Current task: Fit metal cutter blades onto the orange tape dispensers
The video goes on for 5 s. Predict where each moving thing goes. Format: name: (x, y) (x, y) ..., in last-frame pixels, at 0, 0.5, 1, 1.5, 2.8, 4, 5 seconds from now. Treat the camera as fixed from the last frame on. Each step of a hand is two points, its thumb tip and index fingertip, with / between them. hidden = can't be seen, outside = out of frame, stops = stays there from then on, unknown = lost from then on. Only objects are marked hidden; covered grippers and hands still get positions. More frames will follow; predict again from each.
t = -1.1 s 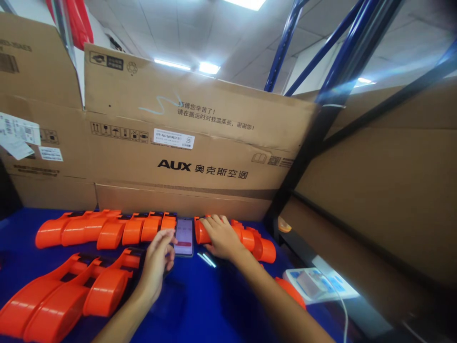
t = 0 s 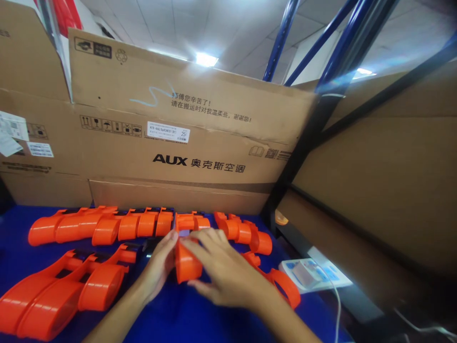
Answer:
orange tape dispenser: (187, 253) (174, 259) (176, 263) (180, 267) (177, 271) (185, 272) (183, 275)
metal cutter blade: (206, 253) (206, 253) (203, 252) (206, 242) (206, 230) (200, 223) (187, 227)
left hand: (179, 233)/(183, 228) (174, 232)/(180, 242) (177, 232)/(182, 241) (181, 235)/(183, 241) (182, 235)/(185, 253) (183, 236)/(186, 244) (183, 236)/(185, 234)
right hand: (194, 279)/(181, 238) (212, 259)/(208, 251) (212, 251)/(211, 252) (207, 238)/(208, 233) (211, 232)/(205, 228) (208, 230)/(207, 216) (216, 243)/(216, 240)

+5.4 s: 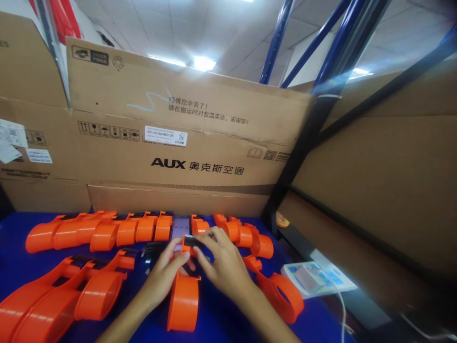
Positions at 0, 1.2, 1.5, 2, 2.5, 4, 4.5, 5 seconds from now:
orange tape dispenser: (184, 293) (178, 287) (178, 290) (180, 291) (181, 289) (180, 299) (163, 272) (172, 272)
dark blue blade cover: (193, 242) (186, 237) (186, 240) (186, 242) (183, 240) hidden hidden hidden
small blue plastic clip: hidden hidden (216, 259) (202, 244) (195, 246) (190, 247) (149, 228) (157, 231)
left hand: (189, 250)/(190, 242) (185, 246)/(183, 244) (185, 246)/(184, 243) (186, 248)/(185, 243) (184, 245)/(184, 243) (190, 249)/(195, 240) (151, 224)/(172, 227) (158, 232)/(169, 232)
right hand: (197, 248)/(192, 237) (219, 269)/(215, 256) (209, 267)/(211, 254) (209, 246)/(207, 241) (196, 255)/(196, 239) (192, 246)/(197, 243) (175, 287)/(177, 284) (207, 244)/(210, 251)

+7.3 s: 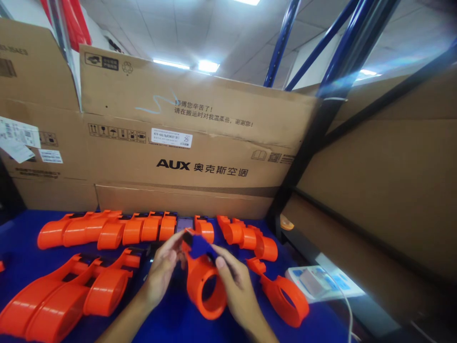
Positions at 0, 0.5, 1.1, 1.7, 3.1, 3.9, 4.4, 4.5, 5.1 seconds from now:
orange tape dispenser: (203, 280) (197, 265) (223, 222) (219, 229) stops
orange tape dispenser: (231, 231) (231, 231) hidden hidden (175, 261) (179, 263) stops
left hand: (177, 246)/(184, 230) (178, 234)/(176, 235) (180, 237)/(185, 234) (181, 238)/(185, 239) (174, 234)/(180, 242) (177, 235)/(183, 249) stops
right hand: (214, 258)/(207, 248) (216, 281)/(210, 242) (231, 233)/(223, 211) (222, 242)/(214, 215) (215, 261)/(213, 261) (218, 256)/(215, 257) (214, 255)/(211, 257) (214, 254)/(212, 257) (216, 257)/(208, 253)

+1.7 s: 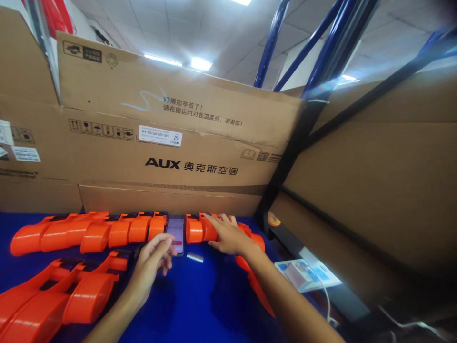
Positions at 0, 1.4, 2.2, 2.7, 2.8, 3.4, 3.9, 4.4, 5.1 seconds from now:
orange tape dispenser: hidden (163, 262) (167, 264) (166, 265) (167, 265) (166, 266) (176, 277) (172, 283) (180, 294)
metal cutter blade: (195, 257) (195, 257) (195, 257) (194, 257) (194, 257) (194, 257) (207, 241) (204, 234) (188, 237)
left hand: (170, 238)/(174, 239) (163, 234)/(169, 242) (166, 235)/(172, 249) (166, 236)/(173, 250) (166, 235)/(173, 249) (166, 237)/(172, 250) (177, 245)/(177, 241) (177, 248)/(179, 251) (180, 247)/(184, 240)
right hand: (213, 240)/(204, 214) (205, 260)/(203, 259) (208, 254)/(205, 255) (204, 253)/(201, 256) (204, 252)/(202, 255) (205, 255)/(198, 252) (212, 240)/(208, 239) (210, 233)/(207, 236) (200, 248)/(192, 237)

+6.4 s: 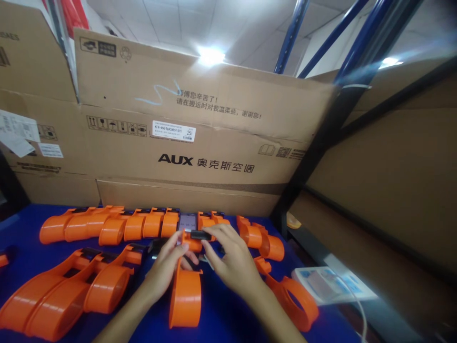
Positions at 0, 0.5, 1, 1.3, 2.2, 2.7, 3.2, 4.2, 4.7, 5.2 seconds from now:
orange tape dispenser: (186, 289) (184, 296) (185, 294) (185, 294) (188, 297) (188, 297) (184, 308) hidden hidden hidden
dark blue blade cover: (200, 234) (192, 240) (193, 240) (193, 240) (193, 243) (193, 242) (198, 248) hidden hidden hidden
small blue plastic clip: hidden hidden hidden (237, 255) (213, 247) (208, 252) (210, 251) hidden hidden hidden
blue plastic guard plate: hidden hidden hidden hidden hidden hidden hidden hidden (210, 258) (195, 240)
left hand: (188, 240)/(189, 232) (195, 250)/(194, 237) (194, 249)/(192, 240) (194, 248)/(192, 241) (196, 250)/(196, 243) (196, 249)/(196, 239) (199, 254)/(197, 237) unknown
right hand: (207, 240)/(201, 230) (201, 247)/(195, 231) (236, 250)/(237, 249) (244, 257)/(242, 254) (215, 248)/(219, 247) (208, 258)/(207, 262) (216, 244)/(210, 237) (181, 274)/(186, 279) (201, 251)/(202, 256) (205, 252)/(204, 243)

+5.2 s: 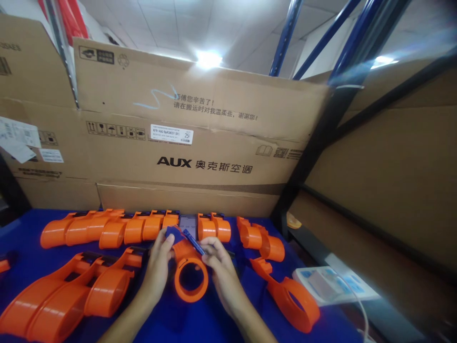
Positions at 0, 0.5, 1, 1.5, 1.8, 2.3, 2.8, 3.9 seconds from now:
orange tape dispenser: hidden (196, 269) (198, 271) (198, 270) (189, 244) (198, 265) hidden (239, 216)
blue plastic guard plate: (194, 242) (198, 243) (199, 244) (206, 252) (201, 265) (209, 256) hidden hidden
right hand: (204, 254)/(203, 244) (205, 254)/(204, 242) (206, 252)/(204, 240) (208, 267)/(209, 236) (213, 273)/(204, 245) (213, 270)/(208, 241) (217, 271)/(209, 240) (238, 227)/(239, 206)

